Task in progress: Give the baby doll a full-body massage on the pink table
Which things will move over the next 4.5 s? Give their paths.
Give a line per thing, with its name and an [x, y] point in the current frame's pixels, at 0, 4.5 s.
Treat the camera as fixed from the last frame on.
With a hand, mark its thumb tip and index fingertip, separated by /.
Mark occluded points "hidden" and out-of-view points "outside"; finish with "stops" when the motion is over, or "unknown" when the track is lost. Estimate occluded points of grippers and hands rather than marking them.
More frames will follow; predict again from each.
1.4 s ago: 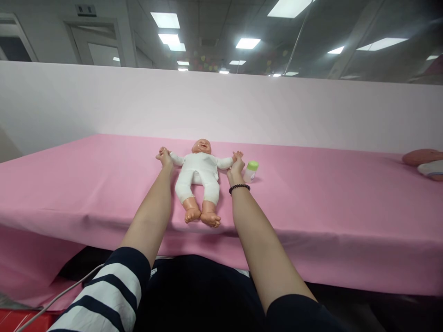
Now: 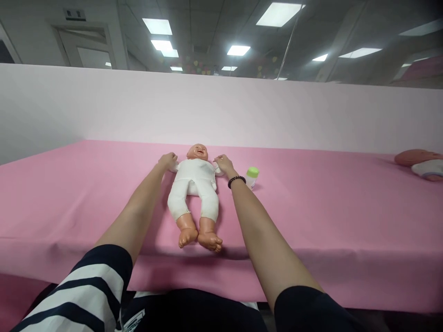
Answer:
left hand: [178, 158]/[175, 158] [166, 221]/[160, 227]
right hand: [215, 157]/[216, 159] [226, 161]/[225, 155]

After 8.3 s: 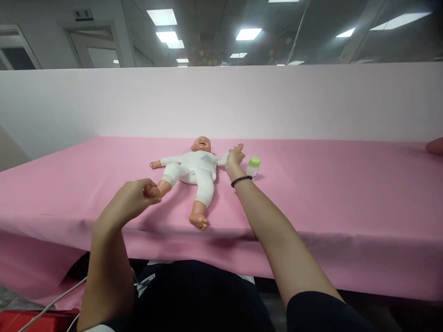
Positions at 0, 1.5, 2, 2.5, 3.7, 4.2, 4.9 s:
left hand: [160, 197]/[153, 198] [166, 207]/[156, 212] [162, 182]/[166, 167] [175, 162]/[168, 162] [185, 149]/[185, 144] [184, 148]/[183, 148] [181, 149]/[178, 147]
right hand: [230, 146]/[233, 141] [230, 151]/[238, 145] [199, 158]/[212, 144] [190, 207]/[194, 188] [207, 167]/[202, 157] [210, 180]/[198, 168] [217, 189]/[205, 181]

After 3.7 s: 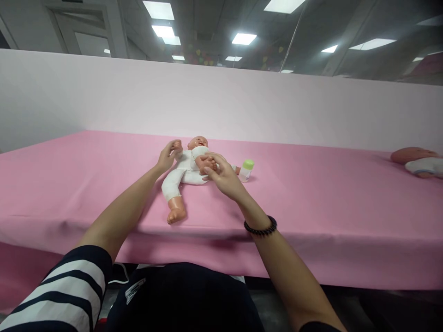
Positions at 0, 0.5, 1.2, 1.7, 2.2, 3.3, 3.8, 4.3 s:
left hand: [180, 148]/[180, 142] [179, 147]/[178, 147] [175, 148]/[172, 145] [165, 146]/[161, 143] [184, 159]/[185, 151] [164, 149]/[160, 146] [178, 151]/[177, 144] [185, 158]/[187, 151]
right hand: [203, 168]/[198, 158] [205, 181]/[194, 168] [213, 190]/[201, 182] [218, 211]/[207, 206] [199, 177]/[190, 168] [226, 214]/[217, 209] [204, 189]/[196, 181] [199, 184]/[191, 173]

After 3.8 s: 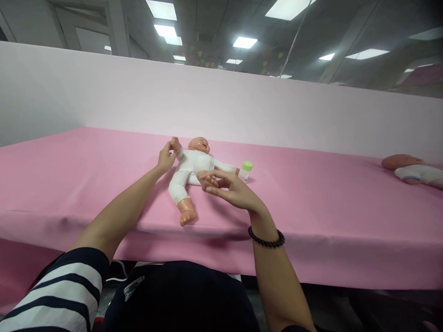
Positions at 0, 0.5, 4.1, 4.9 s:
left hand: [178, 152]/[177, 145] [185, 159]/[188, 152] unknown
right hand: [204, 190]/[197, 181] [200, 184]/[192, 174] unknown

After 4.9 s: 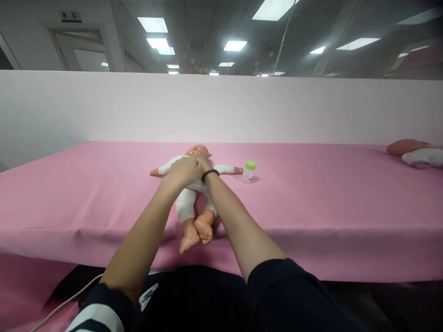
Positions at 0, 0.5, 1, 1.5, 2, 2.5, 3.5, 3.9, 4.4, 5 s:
left hand: [204, 162]/[206, 162] [190, 160]/[190, 160] [190, 161]/[190, 162] [194, 167]/[194, 169] [195, 173]/[193, 172] [195, 179]/[195, 178] [194, 182]/[194, 180] [193, 179]/[192, 179] [194, 174]/[191, 175] [195, 169]/[194, 169]

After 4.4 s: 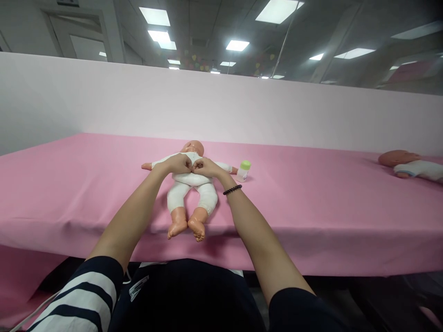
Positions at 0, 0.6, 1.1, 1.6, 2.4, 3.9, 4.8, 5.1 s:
left hand: [190, 171]/[186, 172] [190, 166]/[189, 166] [190, 162]/[189, 163] [186, 160]/[187, 157] [187, 160]/[188, 152] stops
right hand: [195, 171]/[194, 173] [194, 167]/[194, 168] [196, 165]/[195, 165] stops

